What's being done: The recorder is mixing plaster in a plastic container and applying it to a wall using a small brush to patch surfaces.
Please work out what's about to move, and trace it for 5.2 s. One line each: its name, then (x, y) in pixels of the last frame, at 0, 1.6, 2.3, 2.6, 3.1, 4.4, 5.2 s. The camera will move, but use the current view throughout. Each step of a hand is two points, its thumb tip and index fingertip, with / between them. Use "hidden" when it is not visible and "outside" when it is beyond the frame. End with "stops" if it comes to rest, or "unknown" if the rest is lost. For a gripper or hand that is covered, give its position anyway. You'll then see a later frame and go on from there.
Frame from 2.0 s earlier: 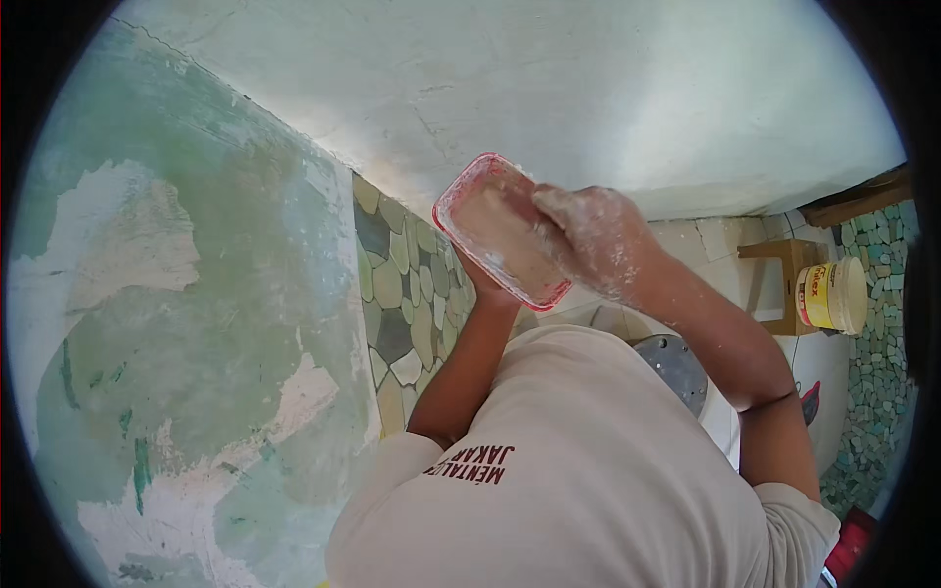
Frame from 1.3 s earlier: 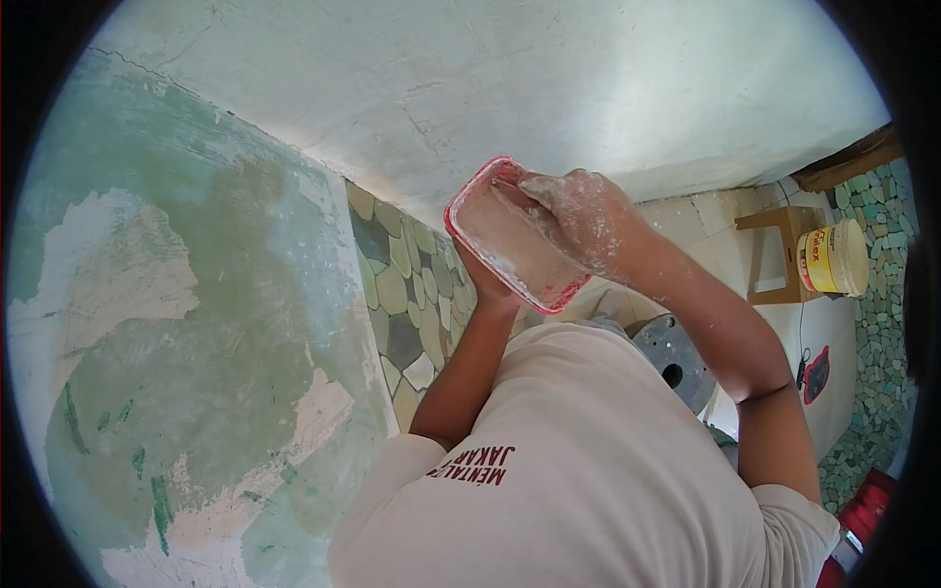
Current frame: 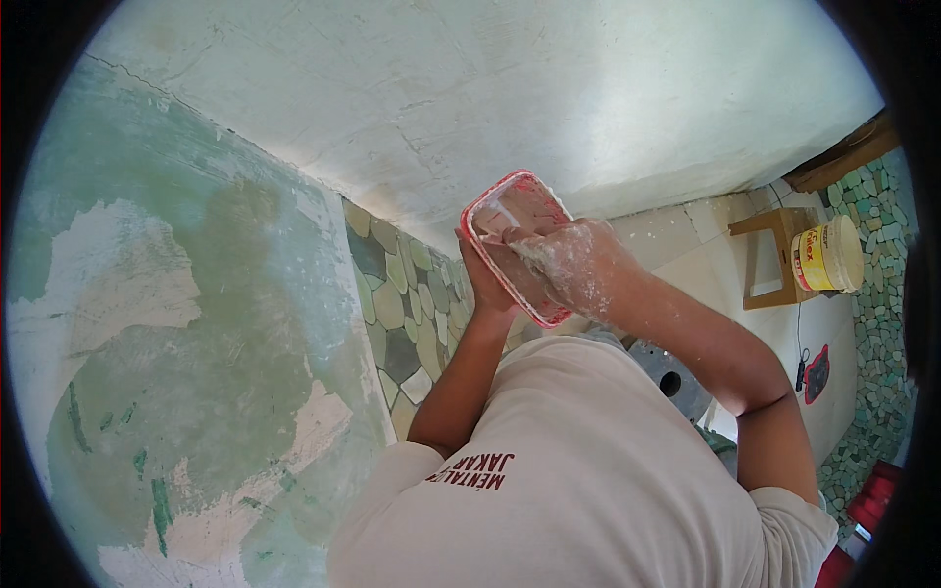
red plastic plaster tub: (522, 245) (555, 232) (561, 227) (558, 223) (559, 219) (559, 231) (635, 281)
flat red scraper: (515, 250) (596, 205) (592, 203) (600, 199) (592, 190) (577, 215) (668, 254)
left hand: (459, 237)/(506, 202) (481, 222)/(530, 196) (491, 213)/(531, 193) (488, 209)/(531, 190) (491, 205)/(532, 189) (494, 213)/(532, 193) (650, 294)/(654, 251)
right hand: (543, 268)/(520, 248) (606, 215)/(608, 202) (610, 205)/(614, 196) (608, 208)/(610, 199) (605, 196)/(606, 186) (584, 225)/(586, 209) (677, 267)/(682, 255)

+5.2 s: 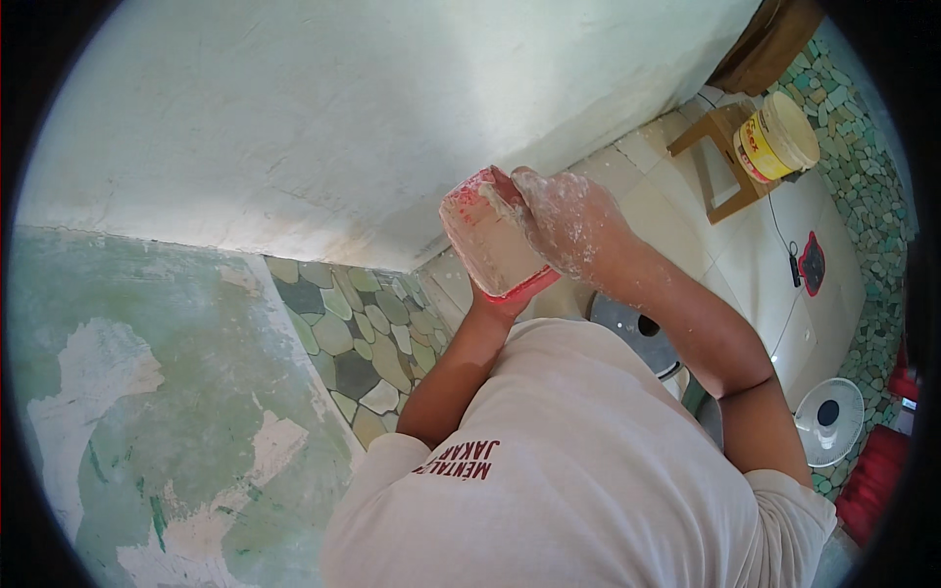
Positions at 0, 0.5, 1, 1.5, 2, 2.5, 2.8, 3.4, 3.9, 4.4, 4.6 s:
red plastic plaster tub: (501, 237) (552, 276) (580, 294) (581, 291) (579, 295) (593, 288) (580, 263) (582, 214) (573, 211) stops
flat red scraper: (510, 198) (565, 250) (594, 290) (604, 307) (633, 289) (611, 309) (604, 285) (597, 226) (586, 222) (595, 221) (630, 221)
left hand: (518, 244)/(517, 200) (601, 289)/(570, 237) (566, 271)/(563, 246) (554, 289)/(557, 260) (544, 282)/(565, 251) (533, 292)/(571, 247) (520, 263)/(560, 229) (522, 199)/(562, 184) (512, 193)/(551, 181) (512, 188)/(555, 175) (511, 191)/(559, 177)
right hand: (526, 207)/(530, 193) (580, 262)/(577, 247) (604, 304)/(599, 286) (616, 317)/(609, 300) (650, 299)/(646, 279) (621, 320)/(620, 305) (627, 299)/(626, 286) (615, 251)/(613, 232) (612, 257)/(599, 226) (639, 259)/(623, 230) (662, 245)/(650, 215)

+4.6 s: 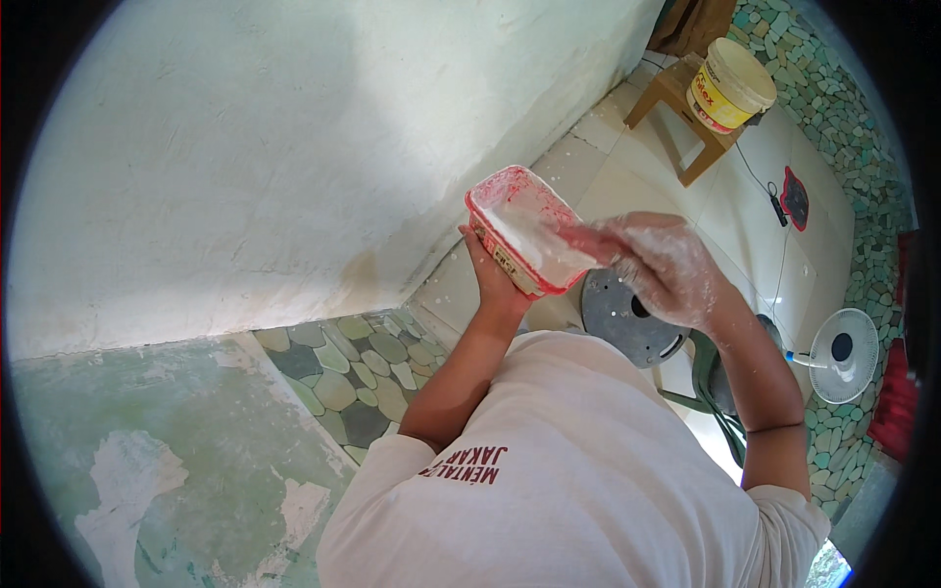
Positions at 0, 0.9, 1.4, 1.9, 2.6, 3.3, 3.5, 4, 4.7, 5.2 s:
red plastic plaster tub: (528, 232) (523, 251) (517, 256) (509, 250) (524, 236) (510, 222) (516, 223) (510, 226) (519, 229) (512, 225)
flat red scraper: (573, 241) (544, 234) (544, 233) (504, 272) (539, 209) (504, 197) (496, 195) (498, 201) (497, 200) (481, 192)
left hand: (459, 226)/(506, 197) (450, 237)/(498, 199) (458, 236)/(496, 203) (456, 236)/(482, 206) (455, 224)/(500, 198) (475, 200)/(505, 179) (496, 207)/(527, 189) (510, 221)/(535, 199) (467, 201)/(509, 181) (462, 198)/(502, 181)
right hand: (612, 258)/(593, 230) (567, 250)/(566, 239) (564, 256)/(563, 239) (532, 280)/(529, 263) (552, 214)/(553, 205) (513, 213)/(525, 212) (507, 207)/(520, 207) (506, 202)/(519, 203) (507, 206)/(521, 207) (491, 203)/(506, 209)

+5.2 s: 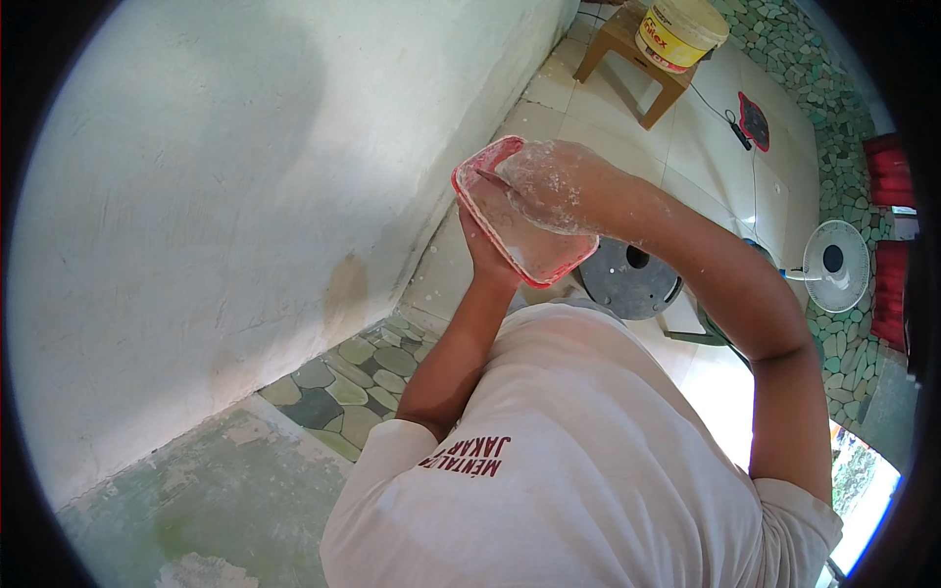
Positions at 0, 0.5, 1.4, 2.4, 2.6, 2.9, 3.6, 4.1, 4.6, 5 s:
red plastic plaster tub: (523, 212) (524, 212) (513, 214) (524, 152) (529, 112) (571, 53) (705, 26) (779, 60) (828, 106) (779, 58)
flat red scraper: (498, 184) (500, 176) (522, 183) (535, 121) (566, 72) (589, 19) (736, 16) (808, 65) (835, 115) (785, 66)
left hand: (463, 193)/(502, 165) (472, 184)/(515, 161) (450, 205)/(486, 164) (485, 133)/(508, 110) (492, 89)/(525, 73) (568, 39)/(570, 29) (697, 6)/(717, 22) (770, 38)/(791, 60) (820, 86)/(829, 99) (767, 37)/(774, 45)
right hand: (515, 195)/(528, 198) (516, 182)/(518, 181) (534, 177)/(541, 178) (550, 121)/(551, 109) (584, 76)/(581, 68) (608, 26)/(607, 20) (744, 27)/(746, 12) (810, 72)/(814, 61) (859, 118)/(856, 114) (798, 100)/(795, 96)

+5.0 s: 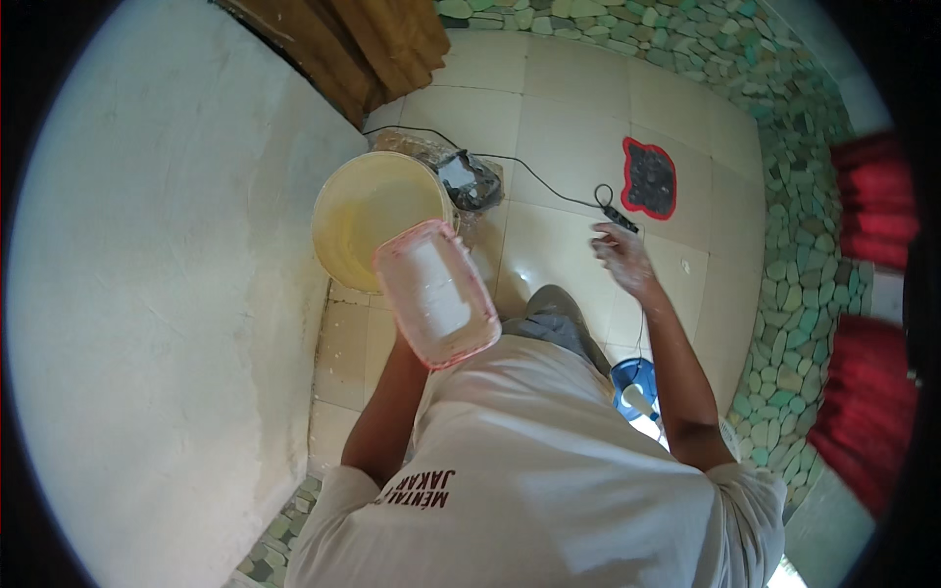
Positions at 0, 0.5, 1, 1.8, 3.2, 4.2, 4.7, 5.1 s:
red plastic plaster tub: (437, 294) (381, 325) (374, 275) (404, 284) (425, 149) (370, 129) (374, 128) (371, 136)
flat red scraper: (472, 279) (386, 324) (382, 277) (415, 279) (437, 124) (387, 95) (393, 94) (348, 97)
left hand: (404, 266)/(443, 244) (349, 327)/(371, 286) (351, 285)/(374, 246) (373, 288)/(393, 256) (389, 155)/(405, 125) (328, 146)/(342, 103) (322, 154)/(340, 108) (326, 174)/(335, 135)
right hand: (591, 242)/(591, 228) (462, 199)/(458, 192) (472, 210)/(468, 206) (468, 208)/(469, 200) (378, 117)/(383, 119) (324, 105)/(317, 112) (315, 99)/(298, 111) (330, 100)/(314, 108)

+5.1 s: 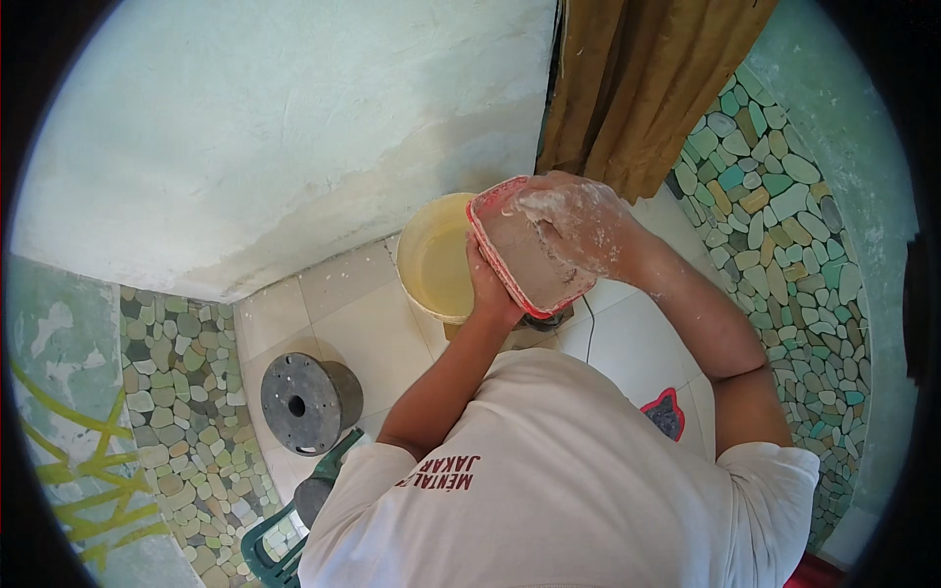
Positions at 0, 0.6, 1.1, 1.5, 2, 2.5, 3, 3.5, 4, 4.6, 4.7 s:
red plastic plaster tub: (529, 247) (520, 248) (520, 255) (515, 258) (508, 258) (511, 260) (511, 261) (515, 259) (527, 266) (521, 267) (519, 266)
flat red scraper: (553, 235) (546, 220) (526, 237) (516, 242) (503, 251) (503, 247) (501, 242) (518, 228) (517, 238) (505, 249) (514, 241)
left hand: (471, 230)/(512, 208) (461, 237)/(500, 211) (462, 240)/(501, 214) (460, 242)/(497, 216) (454, 245)/(491, 218) (457, 243)/(494, 217) (459, 245)/(494, 218) (488, 248)/(529, 229) (488, 251)/(528, 233) (474, 250)/(509, 228) (472, 250)/(506, 228)
right hand: (541, 219)/(524, 204) (550, 209)/(555, 183) (522, 241)/(524, 230) (518, 239)/(518, 227) (507, 258)/(501, 244) (509, 256)/(509, 248) (505, 247)/(505, 237) (516, 224)/(528, 218) (511, 236)/(518, 231) (507, 243)/(514, 238) (512, 232)/(518, 225)

